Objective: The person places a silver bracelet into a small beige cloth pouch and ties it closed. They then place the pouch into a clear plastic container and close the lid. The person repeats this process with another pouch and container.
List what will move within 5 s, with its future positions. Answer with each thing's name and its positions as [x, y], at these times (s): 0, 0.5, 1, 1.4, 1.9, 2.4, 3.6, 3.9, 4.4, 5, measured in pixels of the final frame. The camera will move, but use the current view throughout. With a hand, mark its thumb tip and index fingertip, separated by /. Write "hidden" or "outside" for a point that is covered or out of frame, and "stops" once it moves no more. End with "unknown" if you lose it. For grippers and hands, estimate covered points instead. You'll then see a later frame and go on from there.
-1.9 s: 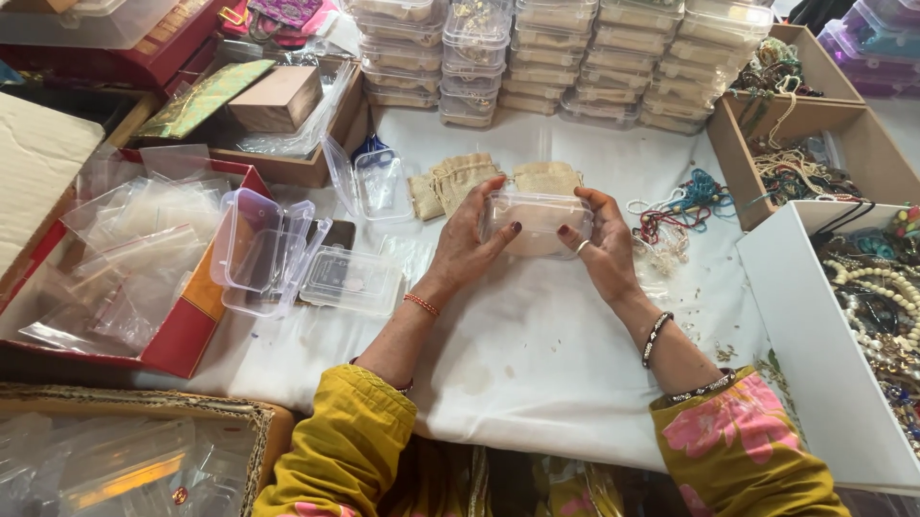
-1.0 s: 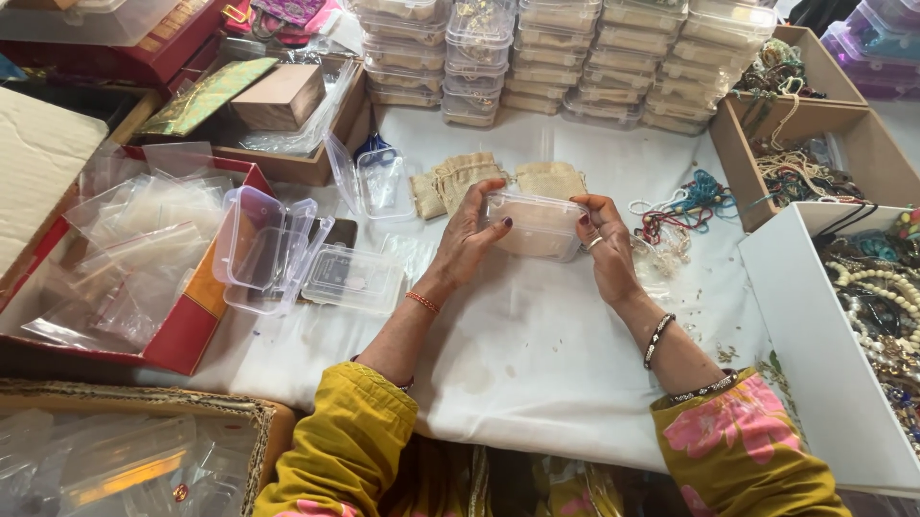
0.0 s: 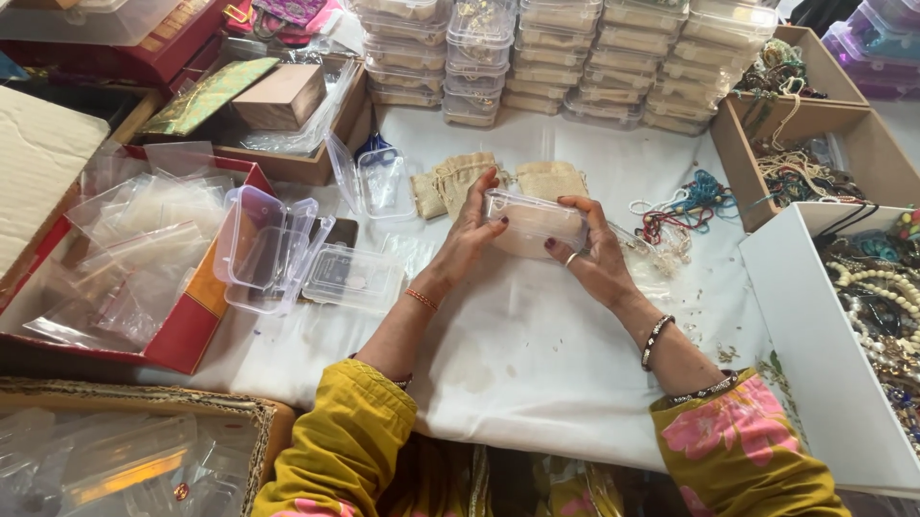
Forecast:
left hand: [504, 221]/[492, 165] [481, 193]/[493, 179] [488, 206]/[497, 183] [483, 221]/[496, 194] [484, 223]/[499, 192] [490, 220]/[506, 179] [510, 211]/[511, 200] [505, 208]/[506, 200] [507, 206]/[507, 201] [499, 205]/[499, 176]
right hand: [549, 240]/[560, 203] [543, 246]/[574, 211] [542, 255]/[556, 214] [534, 265]/[544, 219] [533, 267]/[536, 220] [534, 259]/[543, 214] [550, 232]/[578, 188] [551, 231]/[574, 190] stops

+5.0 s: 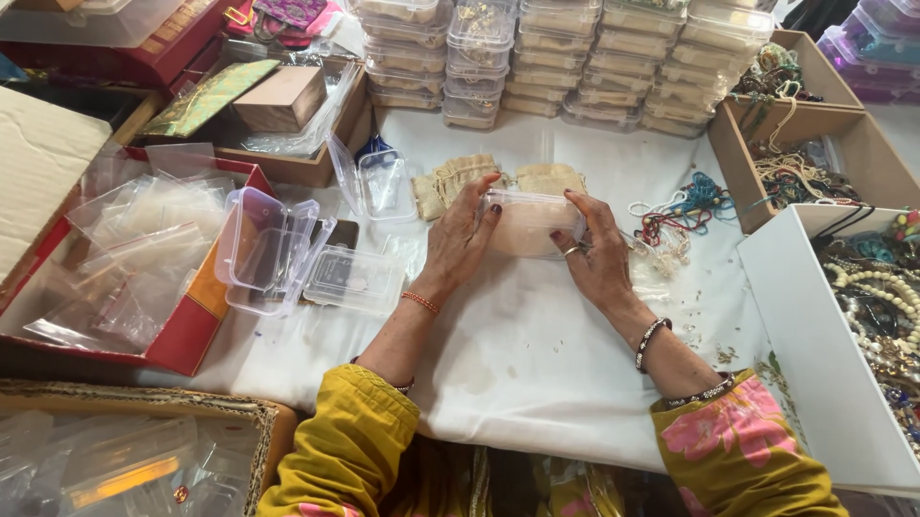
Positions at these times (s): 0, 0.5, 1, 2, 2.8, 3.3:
clear plastic container with pouch inside: [533, 224] [532, 228] [535, 227] [527, 216] [482, 170] [437, 48]
left hand: [497, 205]/[496, 177] [500, 209]/[508, 196] [502, 208]/[506, 203] [465, 184]/[466, 174] [476, 204]/[425, 157] [440, 60]/[389, 51]
right hand: [551, 232]/[568, 194] [550, 236]/[566, 198] [552, 234]/[570, 197] [549, 242]/[574, 222] [534, 254]/[548, 210] [531, 267]/[538, 228]

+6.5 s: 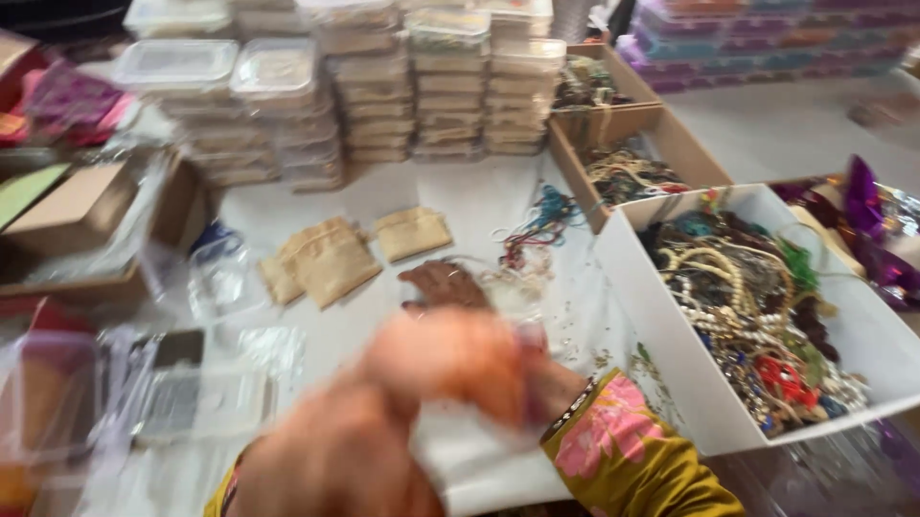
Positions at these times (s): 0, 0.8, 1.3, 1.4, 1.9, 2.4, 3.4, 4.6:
clear hinged plastic container: [213, 280] [213, 280] [213, 280] [213, 280] [224, 207] [403, 287] [436, 268] [413, 284]
beige cloth drawstring pouch: [338, 263] [338, 263] [338, 263] [338, 263] [338, 263] [338, 263] [332, 231] [431, 268]
left hand: outside [165, 363]/[164, 350] [313, 343]/[285, 312] [287, 317]/[236, 284] [236, 250]/[218, 216] [351, 257]/[363, 239] [315, 240]/[308, 239] [358, 258]/[352, 249]
right hand: [406, 312]/[401, 282] [413, 306]/[409, 281] [414, 307]/[411, 284] [414, 309]/[412, 284] [414, 304]/[411, 276] [472, 237]/[443, 236] [462, 248]/[464, 241] [445, 262]/[455, 252]

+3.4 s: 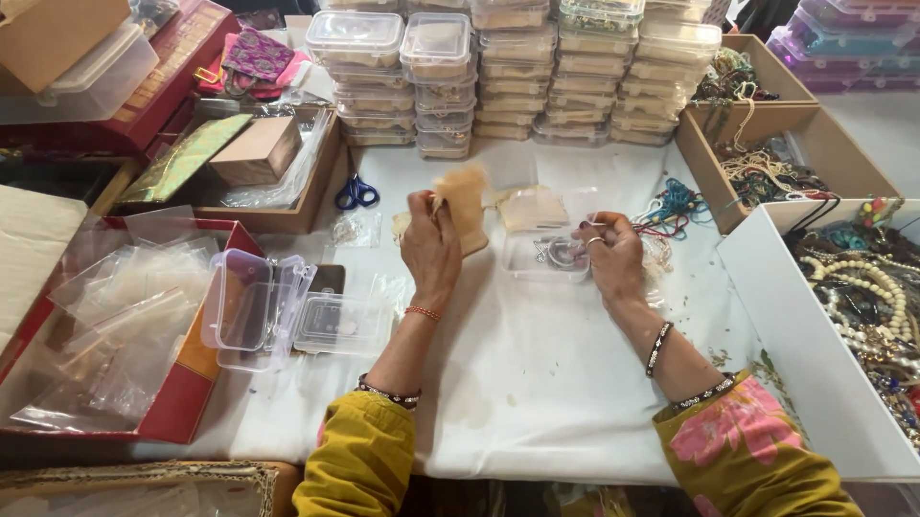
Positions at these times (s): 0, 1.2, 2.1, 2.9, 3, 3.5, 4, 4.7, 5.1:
clear hinged plastic container: [551, 244] [529, 256] stops
beige cloth drawstring pouch: [460, 194] [550, 243] [531, 249] [530, 257] [529, 258] [528, 263] [524, 262] [523, 260] [527, 266]
left hand: [443, 201]/[435, 200] [483, 223]/[480, 213] [491, 228]/[500, 224] [510, 260]/[481, 214] [504, 247]/[480, 216] [505, 259]/[492, 225] [502, 239]/[503, 240] [495, 233]/[502, 232] [504, 236]/[514, 231]
right hand: [582, 227]/[583, 221] [564, 238]/[574, 230] [550, 248]/[556, 234] [552, 239]/[549, 234] [553, 239]/[548, 226] [546, 247]/[540, 250] [543, 256]/[540, 246] [548, 245]/[553, 249] [555, 235]/[552, 230]

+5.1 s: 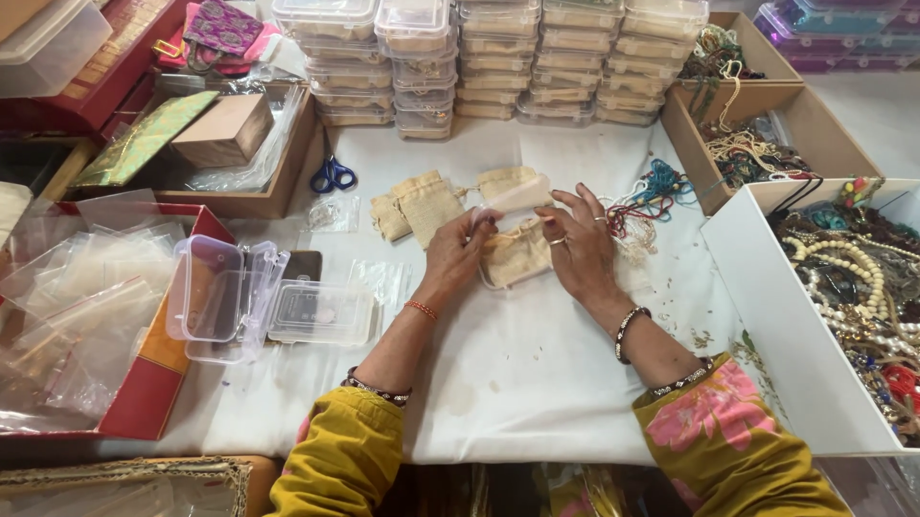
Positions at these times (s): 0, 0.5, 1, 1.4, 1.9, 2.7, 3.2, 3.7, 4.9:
beige cloth drawstring pouch: [515, 253] [514, 256] [518, 247] [525, 251] [513, 232] [522, 240] [518, 226] [519, 232] [504, 236]
left hand: [491, 222]/[501, 217] [490, 225]/[500, 222] [489, 222]/[497, 209] [515, 295]/[520, 231] [489, 215]/[493, 206] [507, 223]/[495, 196] [496, 216]/[486, 187] [497, 219]/[493, 195] [460, 198]/[475, 200]
right hand: [542, 220]/[539, 216] [532, 230]/[537, 231] [560, 209]/[558, 205] [565, 210]/[546, 214] [528, 234]/[538, 196] [552, 215]/[545, 198] [558, 212]/[543, 195] [531, 238]/[530, 205] [519, 240]/[523, 214]

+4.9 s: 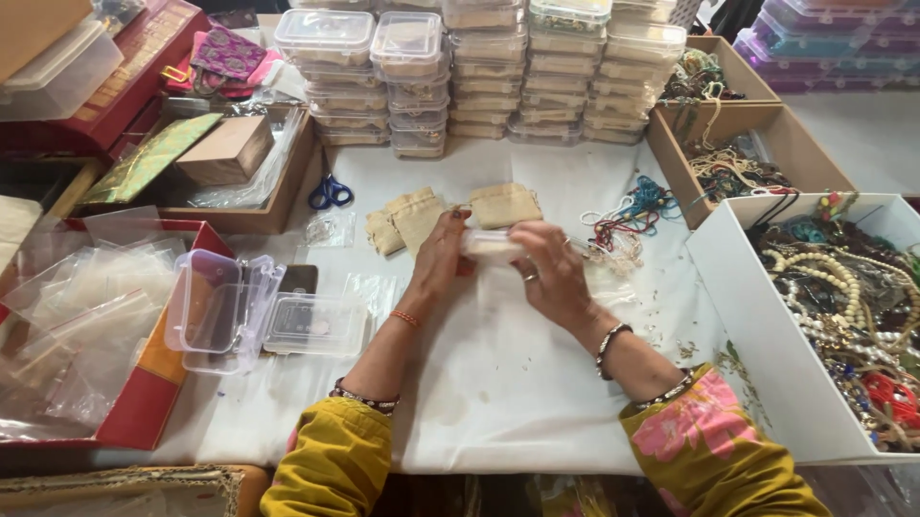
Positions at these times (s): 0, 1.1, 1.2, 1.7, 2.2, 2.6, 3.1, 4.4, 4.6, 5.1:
clear hinged plastic container: [496, 246] [627, 98] [671, 53] [663, 28] [656, 26] stops
beige cloth drawstring pouch: [496, 248] [626, 101] [671, 56] [662, 33] [655, 31] stops
beige cloth drawstring pouch: [420, 218] [420, 218] [420, 218] [420, 218] [420, 218] [420, 218] [437, 217] [508, 238] stops
purple-tinted hinged plastic container: [220, 307] [220, 307] [220, 307] [220, 307] [220, 307] [220, 307] [220, 307] [220, 307] [253, 280] [358, 154]
left hand: [455, 212]/[470, 215] [521, 270]/[514, 256] [522, 270]/[518, 252] [525, 266]/[520, 256] [523, 264]/[519, 254] [509, 262]/[512, 257] [430, 220]/[386, 204] [234, 246]/[201, 224] [226, 267]/[199, 237] [335, 147]/[284, 109]
right hand: [512, 253]/[515, 228] [670, 107]/[680, 98] [713, 66]/[721, 60] [691, 43]/[702, 23] [609, 136]/[610, 120] [521, 260]/[518, 247] [515, 264]/[515, 245] [525, 238]/[532, 225] stops

